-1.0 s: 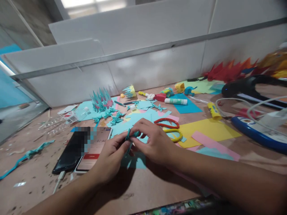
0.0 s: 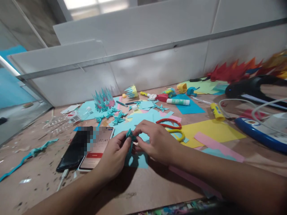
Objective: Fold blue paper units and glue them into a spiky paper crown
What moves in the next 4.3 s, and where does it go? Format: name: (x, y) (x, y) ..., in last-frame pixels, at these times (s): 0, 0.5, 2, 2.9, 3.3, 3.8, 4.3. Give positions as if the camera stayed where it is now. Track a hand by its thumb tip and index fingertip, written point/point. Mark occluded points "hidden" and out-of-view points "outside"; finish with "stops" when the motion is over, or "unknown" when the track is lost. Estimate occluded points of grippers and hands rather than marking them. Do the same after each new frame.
left hand: (135, 137)/(137, 143) (131, 138)/(134, 128) (134, 134)/(137, 133) (135, 137)/(137, 133) (135, 138)/(139, 135) (137, 140)/(137, 134) (136, 139)/(139, 132)
right hand: (138, 138)/(134, 138) (135, 143)/(134, 141) (139, 137)/(136, 141) (138, 139)/(140, 142) (137, 139)/(136, 137) (138, 140)/(135, 140) (138, 138)/(136, 140)

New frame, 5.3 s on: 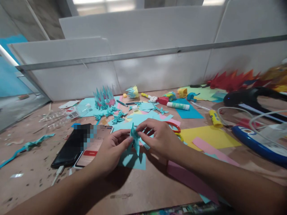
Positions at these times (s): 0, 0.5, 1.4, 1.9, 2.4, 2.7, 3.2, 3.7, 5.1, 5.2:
folded light blue paper unit: (135, 137) (133, 138) (130, 136) (133, 143) (132, 144) (132, 143) (135, 144) (135, 143) (133, 144) (134, 145)
left hand: (136, 137)/(137, 133) (135, 137)/(134, 134) (127, 130)/(128, 132) (132, 136)/(128, 136) (131, 141)/(132, 148) (131, 141)/(131, 147) (131, 145)/(135, 144) (132, 147)/(134, 147) (133, 144)/(134, 143) (131, 143)/(133, 148)
right hand: (140, 133)/(137, 133) (136, 138)/(134, 138) (140, 128)/(139, 125) (133, 138)/(137, 141) (132, 140)/(134, 140) (133, 142)/(130, 131) (136, 141)/(132, 135) (138, 141)/(132, 136) (138, 140)/(135, 142) (137, 140)/(135, 142)

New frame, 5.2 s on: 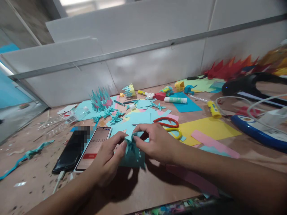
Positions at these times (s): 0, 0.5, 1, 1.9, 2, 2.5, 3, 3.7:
folded light blue paper unit: (130, 145) (130, 148) (127, 149) (127, 153) (126, 152) (129, 152) (133, 143) (135, 148)
left hand: (127, 142)/(131, 147) (126, 145)/(127, 151) (121, 143)/(127, 146) (119, 145)/(128, 152) (120, 144)/(126, 151) (126, 141)/(128, 152) (131, 144)/(131, 154) (145, 149)/(142, 156)
right hand: (134, 139)/(132, 141) (129, 146)/(129, 144) (130, 140)/(130, 147) (126, 146)/(129, 150) (127, 146)/(129, 153) (128, 146)/(130, 157) (132, 141)/(126, 124) (140, 148)/(139, 145)

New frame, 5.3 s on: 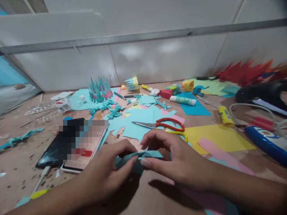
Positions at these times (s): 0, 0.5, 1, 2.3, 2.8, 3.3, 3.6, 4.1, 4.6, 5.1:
folded light blue paper unit: (140, 157) (145, 170) (146, 170) (142, 161) (136, 149) (133, 149) (134, 149) (136, 147) (137, 147) (134, 144)
left hand: (139, 159)/(139, 161) (137, 187)/(138, 191) (137, 184)/(141, 184) (133, 166)/(134, 174) (133, 153)/(137, 152) (134, 150)/(134, 149) (129, 152)/(134, 148) (129, 153)/(137, 151) (134, 151)/(134, 147) (133, 149)/(130, 135)
right hand: (143, 161)/(141, 150) (156, 183)/(156, 189) (156, 178)/(161, 189) (146, 167)/(145, 164) (141, 156)/(136, 148) (139, 152)/(132, 150) (136, 153)/(132, 147) (138, 149)/(138, 147) (139, 148)/(139, 146) (140, 146)/(135, 144)

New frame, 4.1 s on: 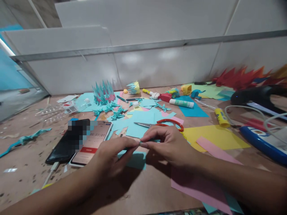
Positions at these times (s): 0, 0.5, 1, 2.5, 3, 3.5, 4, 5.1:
folded light blue paper unit: (139, 143) (140, 142) (137, 140) (137, 138) (140, 134) (143, 141) (141, 140) (142, 146)
left hand: (133, 148)/(140, 147) (137, 145)/(137, 143) (136, 144)/(134, 132) (133, 140)/(129, 137) (131, 138)/(127, 127) (135, 148)/(135, 141) (138, 144)/(133, 141) (136, 156)/(138, 133)
right hand: (141, 144)/(141, 143) (142, 143)/(142, 141) (143, 142)/(139, 141) (147, 140)/(143, 127) (146, 139)/(142, 132) (149, 141)/(145, 131) (147, 138)/(157, 130) (152, 147)/(146, 138)

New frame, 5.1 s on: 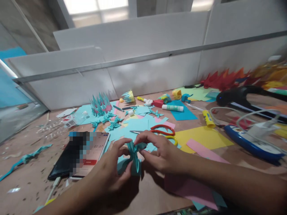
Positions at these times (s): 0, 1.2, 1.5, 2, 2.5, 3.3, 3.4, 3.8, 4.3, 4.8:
folded light blue paper unit: (134, 153) (128, 126) (125, 135) (128, 146) (127, 140) (126, 139) (126, 139) (129, 131) (128, 132) (126, 132)
left hand: (131, 163)/(130, 141) (116, 140)/(118, 128) (118, 140)/(123, 138) (122, 146)/(122, 141) (123, 138)/(118, 132) (126, 141)/(122, 127) (126, 141)/(121, 126) (124, 142)/(125, 130) (129, 149)/(126, 142) (127, 142)/(124, 135)
right hand: (142, 153)/(136, 146) (128, 131)/(129, 124) (126, 142)/(128, 131) (134, 143)/(130, 143) (132, 144)/(129, 144) (130, 148)/(125, 131) (131, 145)/(125, 132) (130, 142)/(127, 116) (135, 138)/(130, 138) (131, 140)/(125, 135)

